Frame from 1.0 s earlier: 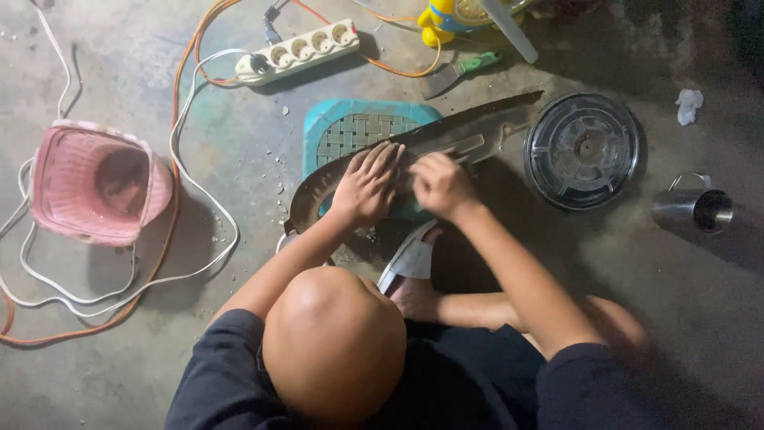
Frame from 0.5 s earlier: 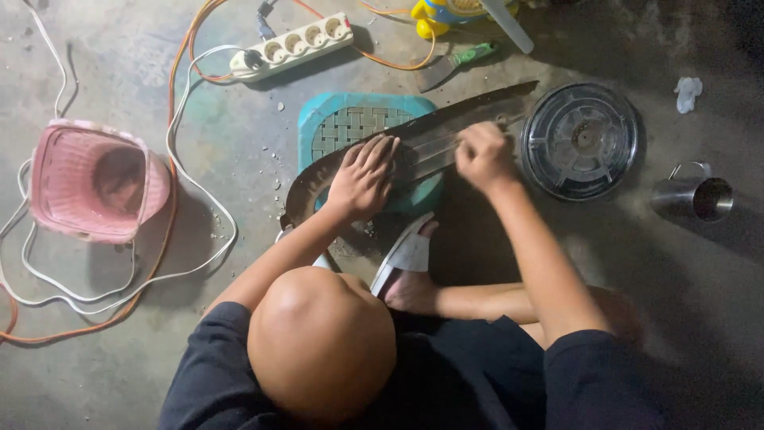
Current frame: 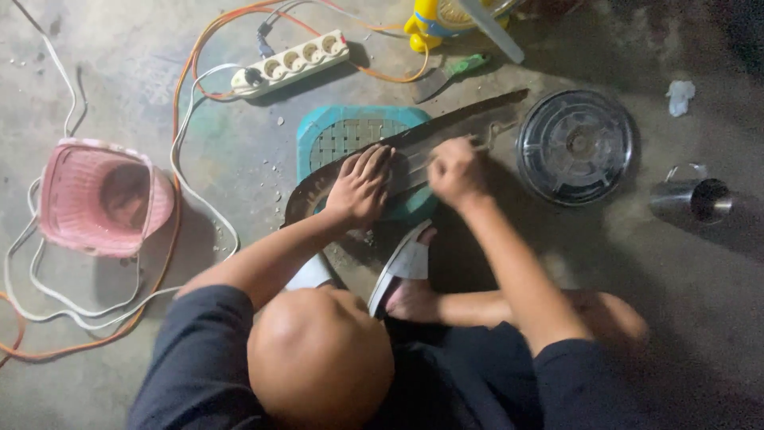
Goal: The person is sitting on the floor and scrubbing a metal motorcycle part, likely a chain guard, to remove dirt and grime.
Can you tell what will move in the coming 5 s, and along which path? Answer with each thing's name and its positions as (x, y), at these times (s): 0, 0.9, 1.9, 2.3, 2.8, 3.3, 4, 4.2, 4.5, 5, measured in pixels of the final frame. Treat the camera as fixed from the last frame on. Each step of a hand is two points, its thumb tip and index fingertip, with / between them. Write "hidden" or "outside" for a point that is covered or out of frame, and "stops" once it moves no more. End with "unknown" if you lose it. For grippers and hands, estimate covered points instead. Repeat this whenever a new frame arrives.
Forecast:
small scrubbing pad: (438, 160) (410, 172) (424, 165) (406, 172) (433, 160) (445, 153) (461, 151) (407, 170) (418, 168) (408, 173)
right hand: (437, 156)/(431, 156) (409, 173)/(403, 174) (421, 165)/(416, 164) (403, 173)/(398, 173) (430, 157)/(429, 158) (444, 150)/(439, 152) (457, 147)/(453, 147) (409, 167)/(406, 168) (414, 164)/(409, 166) (405, 171)/(402, 174)

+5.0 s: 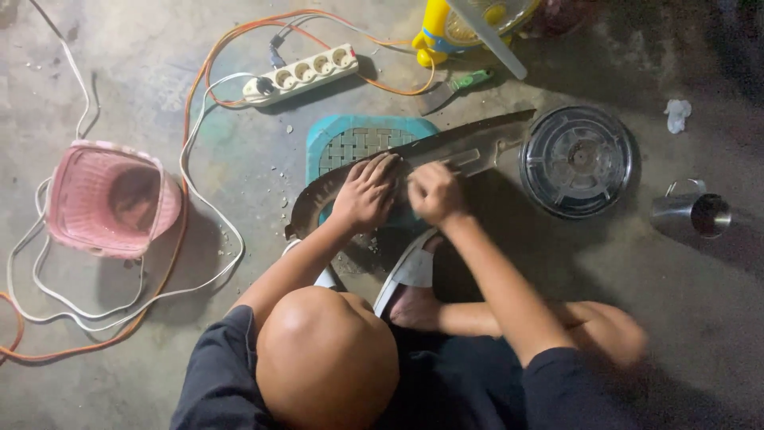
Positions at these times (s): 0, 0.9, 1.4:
small scrubbing pad: (415, 183) (457, 166) (466, 163)
right hand: (413, 181)/(410, 183) (453, 161)/(450, 162) (463, 160)/(460, 160)

